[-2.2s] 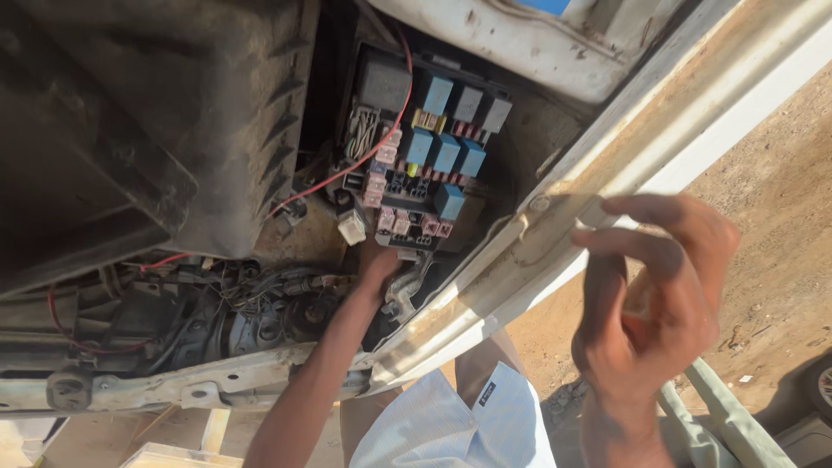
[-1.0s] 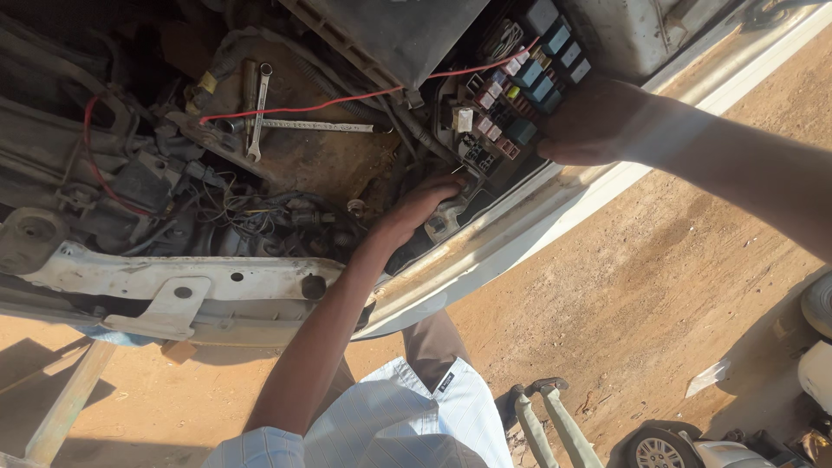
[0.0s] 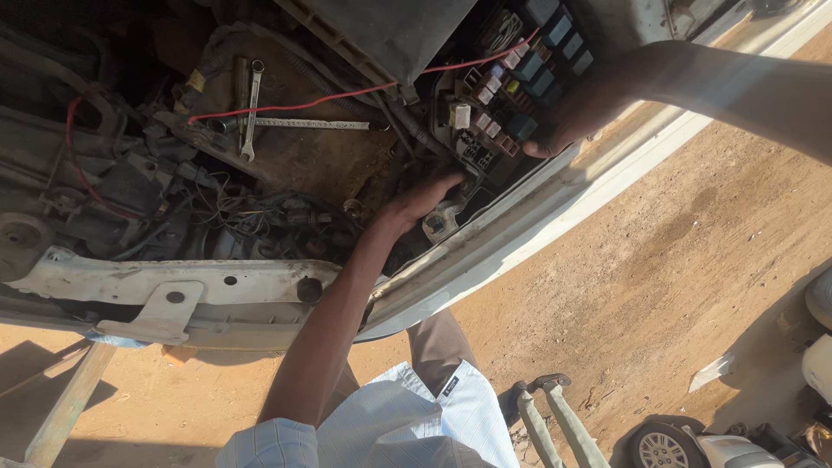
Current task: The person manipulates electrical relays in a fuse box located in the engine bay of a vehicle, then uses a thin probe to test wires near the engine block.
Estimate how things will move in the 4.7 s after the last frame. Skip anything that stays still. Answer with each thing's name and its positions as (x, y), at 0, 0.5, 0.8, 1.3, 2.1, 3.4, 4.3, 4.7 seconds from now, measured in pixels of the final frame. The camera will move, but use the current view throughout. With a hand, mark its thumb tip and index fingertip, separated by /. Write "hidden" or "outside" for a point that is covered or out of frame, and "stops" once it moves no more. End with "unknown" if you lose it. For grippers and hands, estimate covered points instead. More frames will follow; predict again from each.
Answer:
green-handled screwdriver: hidden hidden hidden hidden hidden (650, 219) (624, 197) (624, 198)
black fuse box with relays: (516, 91) (519, 93) (525, 95) (524, 103) (539, 94) (547, 93) stops
left hand: (463, 176)/(471, 179) (471, 178)/(479, 179) (473, 175)/(478, 170) (473, 176)/(479, 175) (460, 197)/(463, 193) (410, 178)/(440, 147) (439, 155)/(429, 152) (432, 155)/(421, 135)
right hand: (534, 150)/(534, 132) (528, 161)/(550, 152) (544, 149)/(560, 140) (541, 140)/(548, 127) (557, 166)/(569, 145) (581, 234)/(583, 212) (570, 224)/(563, 205) (568, 225)/(561, 207)

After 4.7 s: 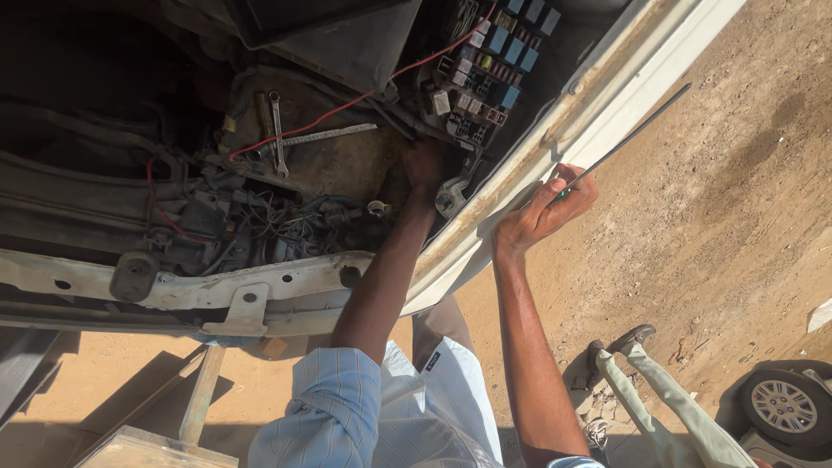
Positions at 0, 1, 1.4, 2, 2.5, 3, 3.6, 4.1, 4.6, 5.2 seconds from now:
green-handled screwdriver: (619, 146) (619, 144) (617, 144) (608, 152) (623, 136) (626, 135) (621, 125) (610, 117) (609, 113) (588, 140)
small blue relay: hidden hidden hidden hidden (417, 158) (426, 154) (448, 143) hidden hidden hidden
left hand: (451, 144)/(436, 127) (435, 134)/(431, 111) (439, 147)/(435, 120) (436, 154)/(431, 113) (384, 162)/(401, 131) (412, 163)/(423, 129) (455, 138)/(448, 115) unknown
right hand: (560, 186)/(558, 169) (571, 178)/(563, 168) (571, 177)/(560, 169) (568, 178)/(558, 171) (567, 176)/(563, 161) (569, 179)/(566, 160) (570, 169)/(567, 155) (570, 155)/(564, 143) (569, 155)/(560, 144) (581, 137)/(581, 133)

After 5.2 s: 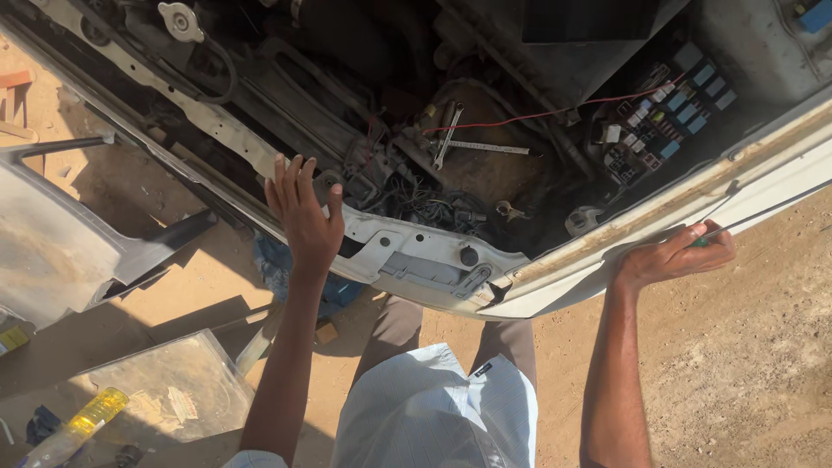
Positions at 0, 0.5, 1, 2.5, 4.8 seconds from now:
green-handled screwdriver: (706, 235) (734, 247) (592, 383) (273, 161) (297, 43)
left hand: (337, 186)/(313, 164) (345, 188)/(320, 168) (349, 185)/(328, 161) outside outside
right hand: (703, 228)/(699, 230) (737, 228)/(727, 234) (566, 389)/(566, 391) (246, 185)/(257, 183) (283, 83)/(299, 85)

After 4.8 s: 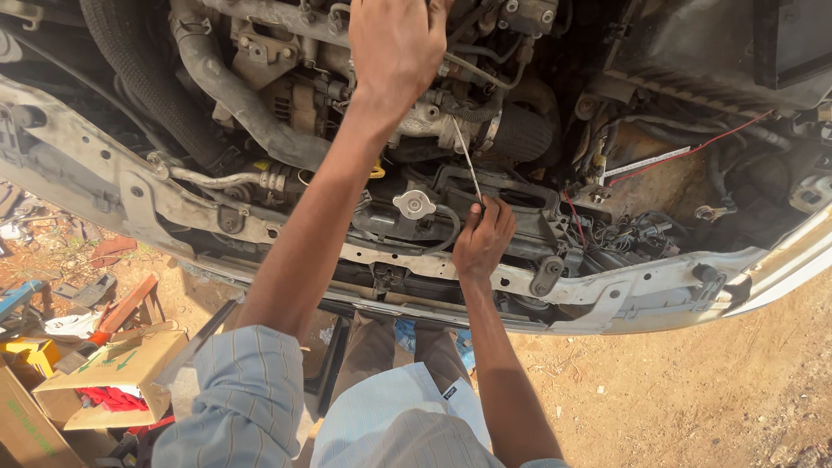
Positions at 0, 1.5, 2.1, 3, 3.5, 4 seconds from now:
left hand: outside/(427, 2) (362, 76)/(345, 77) (366, 74)/(341, 74) unknown

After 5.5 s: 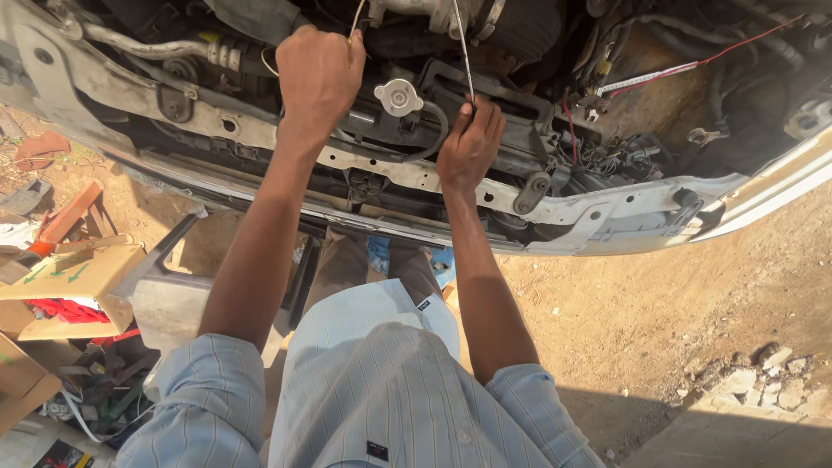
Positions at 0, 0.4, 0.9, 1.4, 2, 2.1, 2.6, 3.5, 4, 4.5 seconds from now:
green-handled screwdriver: (464, 55) (455, 75) (481, 205) (533, 208) (496, 218) (496, 216) (500, 214) (497, 235) (539, 266) (506, 238)
yellow-handled oil dipstick: hidden hidden (41, 307) outside outside outside outside outside (32, 212) (88, 233)
left hand: (363, 29)/(339, 57) (341, 74)/(323, 102) outside/(40, 287) outside outside outside outside outside outside outside
right hand: (467, 103)/(467, 99) (461, 133)/(460, 127) (469, 247)/(464, 241) (511, 254)/(507, 250) (487, 264)/(482, 255) (487, 264)/(482, 255) (489, 264)/(483, 257) (488, 280)/(486, 271) (491, 344)/(480, 301) (496, 322)/(487, 278)

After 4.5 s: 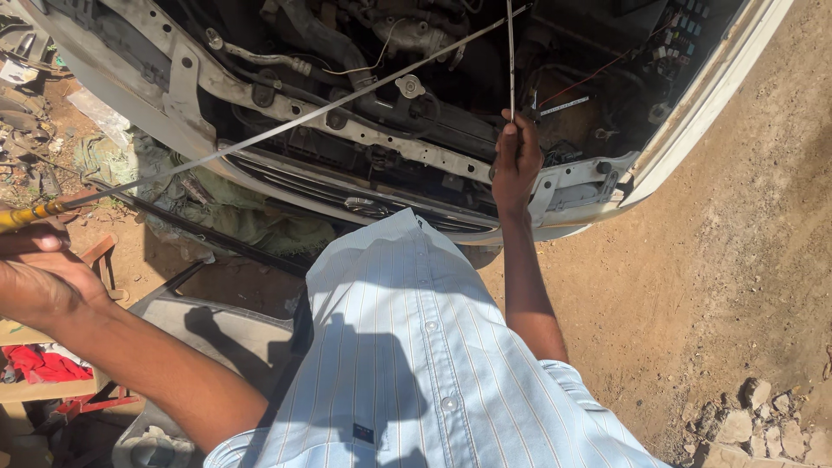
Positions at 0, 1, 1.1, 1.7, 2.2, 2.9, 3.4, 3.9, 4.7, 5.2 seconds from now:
green-handled screwdriver: (511, 72) (560, 87) (546, 85) (500, 79) (483, 87) (438, 132) (424, 134) (370, 131) (318, 140) (319, 139)
yellow-handled oil dipstick: (247, 142) (236, 114) (238, 114) (241, 116) (216, 122) (184, 159) (178, 178) (189, 184) (219, 188) (228, 192)
left hand: outside/(33, 258) (3, 215)/(51, 217) (6, 214)/(55, 216) (7, 220)/(54, 226) outside/(40, 223) (19, 244)/(63, 232) (21, 251)/(57, 244) (51, 256)/(88, 265) (98, 261)/(122, 260) (125, 262)/(152, 266)
right hand: (511, 125)/(502, 114) (552, 142)/(538, 148) (542, 140)/(522, 145) (514, 140)/(498, 132) (490, 141)/(475, 142) (443, 156)/(436, 168) (433, 153)/(427, 170) (371, 162)/(373, 169) (326, 184)/(334, 183) (328, 184)/(338, 182)

